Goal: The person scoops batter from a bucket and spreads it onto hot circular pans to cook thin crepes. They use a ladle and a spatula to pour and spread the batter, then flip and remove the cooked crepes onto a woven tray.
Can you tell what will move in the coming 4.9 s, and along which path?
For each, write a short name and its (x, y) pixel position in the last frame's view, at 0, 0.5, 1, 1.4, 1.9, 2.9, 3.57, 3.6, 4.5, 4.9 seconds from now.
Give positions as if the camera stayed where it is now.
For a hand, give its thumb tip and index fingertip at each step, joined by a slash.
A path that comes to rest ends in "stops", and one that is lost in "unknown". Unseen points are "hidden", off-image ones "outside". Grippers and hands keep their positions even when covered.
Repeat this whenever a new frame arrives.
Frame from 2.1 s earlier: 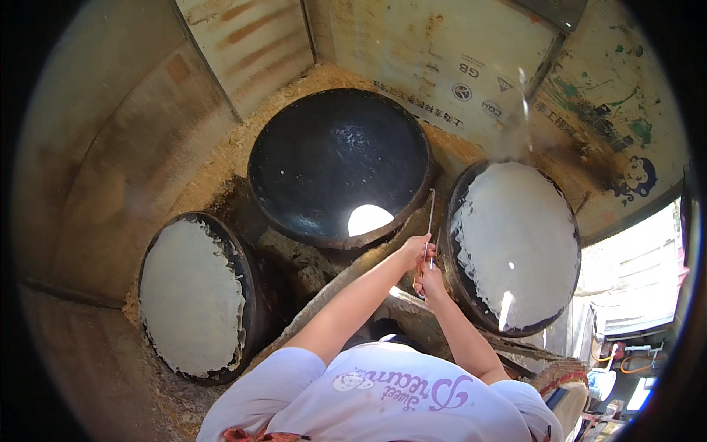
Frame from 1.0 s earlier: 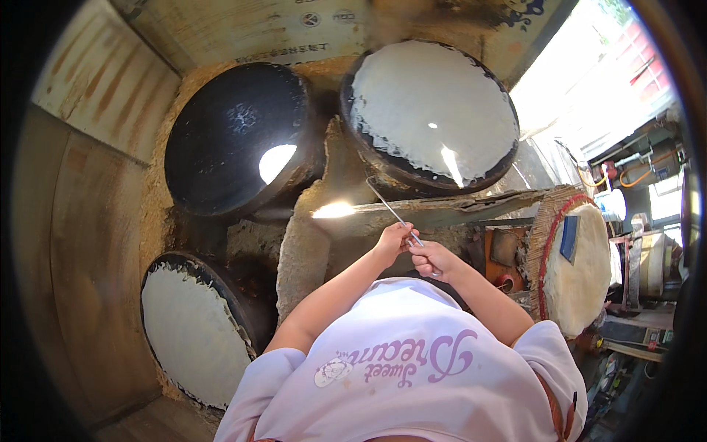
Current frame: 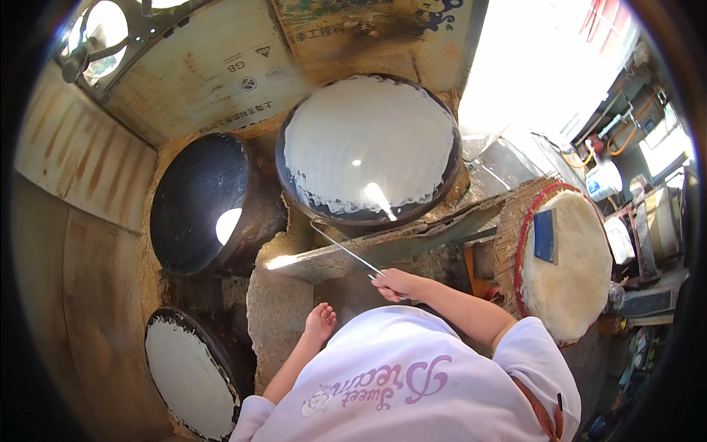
thin metal hook rod: (356, 256) (462, 263) (469, 222) (436, 227) (433, 229) hidden (501, 268) (502, 267) hidden hidden
left hand: (321, 303)/(325, 304) (331, 271)/(319, 244) (336, 290)/(321, 260) (336, 298)/(321, 269) (340, 306)/(322, 277) (336, 301)/(319, 272) (322, 280)/(307, 250) (321, 279)/(307, 250) (350, 301)/(352, 295) (326, 372)/(329, 377)
right hand: (373, 280)/(384, 285) (482, 297)/(487, 295) (484, 233)/(490, 232) (442, 227)/(442, 228) (434, 226)/(439, 231) (451, 224)/(456, 228) (495, 279)/(500, 280) (495, 280)/(500, 279) (539, 243)/(550, 230) (510, 223)/(512, 217)

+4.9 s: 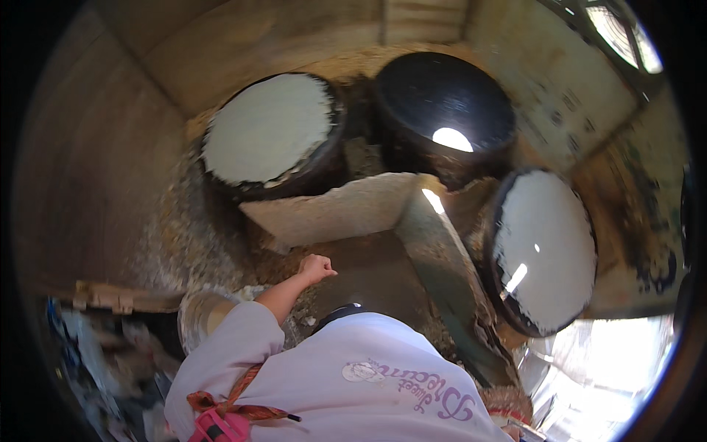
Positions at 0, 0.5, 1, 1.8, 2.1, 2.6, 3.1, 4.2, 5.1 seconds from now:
long-handled metal ladle: hidden hidden (233, 391) (243, 380) (227, 384) (227, 356) (227, 391) (221, 364) (380, 117)
cleaver-shaped metal spatula: hidden hidden (267, 375) (255, 373) (234, 371) (234, 325) (237, 319) (230, 300) (452, 125)
left hand: (334, 270)/(327, 273) (313, 300)/(305, 311) (318, 303)/(317, 304) (270, 408)/(269, 408) (262, 397)/(261, 396) (249, 375)/(251, 375) (244, 407)/(246, 409) (240, 393)/(247, 389) (361, 161)/(363, 167)
right hand: (497, 396)/(500, 397) (501, 355)/(504, 354) (515, 326)/(516, 323) (280, 383)/(287, 386) (269, 353)/(268, 353) (276, 306)/(266, 295) (280, 302)/(264, 288) (277, 288)/(273, 271) (470, 166)/(476, 153)

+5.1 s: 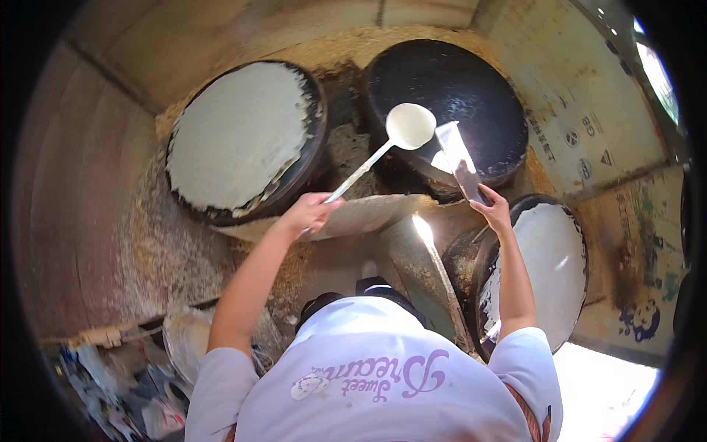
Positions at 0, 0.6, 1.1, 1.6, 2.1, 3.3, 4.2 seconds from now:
long-handled metal ladle: (368, 165) (442, 98) (408, 76) (181, 219) hidden hidden hidden
cleaver-shaped metal spatula: (461, 164) (490, 179) (466, 164) (474, 160) (500, 161) (519, 150) (434, 119)
left hand: (341, 202)/(343, 206) (389, 134)/(390, 126) (370, 107)/(365, 112) (197, 214)/(210, 215) (208, 307)/(216, 306) (206, 290)/(212, 291) (202, 297)/(210, 290)
right hand: (472, 203)/(481, 185) (480, 202)/(491, 201) (464, 192)/(473, 188) (470, 187)/(475, 185) (497, 181)/(495, 182) (515, 170)/(518, 173) (447, 148)/(449, 140)

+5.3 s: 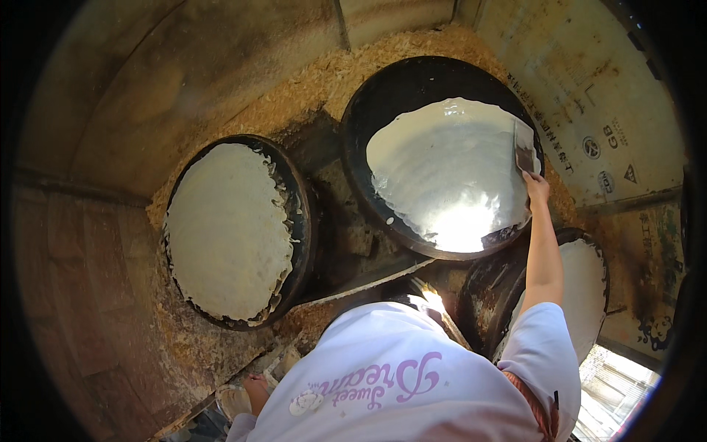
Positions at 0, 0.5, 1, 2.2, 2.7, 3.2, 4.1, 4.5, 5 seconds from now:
cleaver-shaped metal spatula: (525, 149) (475, 128) (398, 169) (487, 108) (482, 103) (389, 141) (437, 91) (433, 94) (492, 76)
left hand: (246, 380)/(249, 378) (244, 380)/(249, 378) (246, 383)/(250, 382) (248, 391)/(251, 390) (247, 390)/(250, 390) (249, 393)/(251, 393) (249, 396)/(251, 397) (249, 396)/(251, 398) (253, 403)/(254, 406)
right hand: (523, 172)/(531, 172) (487, 162)/(492, 152) (433, 192)/(434, 177) (493, 125)/(495, 130) (496, 128)/(503, 119) (426, 156)/(425, 143) (458, 115)/(460, 104) (448, 114)/(450, 113) (495, 92)/(499, 88)

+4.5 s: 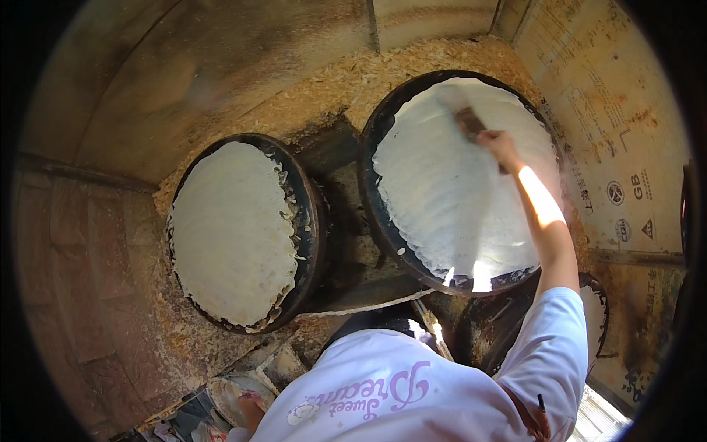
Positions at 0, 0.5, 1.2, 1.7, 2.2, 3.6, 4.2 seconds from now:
long-handled metal ladle: hidden hidden (271, 396) (278, 426) (272, 410) (275, 422) (270, 440)
cleaver-shaped metal spatula: (464, 116) (528, 103) (248, 369) (265, 357) (389, 258) (349, 349) (277, 381)
left hand: (241, 393)/(242, 396) (244, 400)/(245, 403) (286, 434)/(288, 431) (294, 436)/(295, 434) (274, 413)/(272, 418) (291, 432)/(293, 433) outside
right hand: (477, 141)/(480, 138) (529, 121)/(534, 117) (285, 358)/(252, 349) (287, 353)/(282, 342) (400, 297)/(403, 301) (376, 378)/(370, 361) (299, 378)/(287, 370)

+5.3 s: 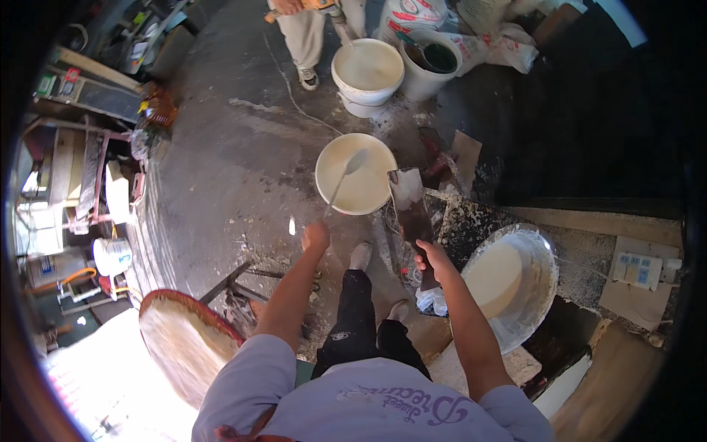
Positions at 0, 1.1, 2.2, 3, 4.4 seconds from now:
long-handled metal ladle: (338, 188) (324, 201) (478, 278) (481, 277) (468, 283)
cleaver-shaped metal spatula: (411, 210) (381, 205) (497, 275) (513, 283) (511, 280)
left hand: (325, 225)/(322, 228) (256, 242)/(263, 252) (427, 322)/(423, 308) (432, 325)/(426, 314) (424, 331)/(418, 317)
right hand: (417, 241)/(421, 249) (386, 218)/(386, 227) (473, 282)/(489, 284) (506, 312)/(514, 293) (493, 287)/(497, 286)

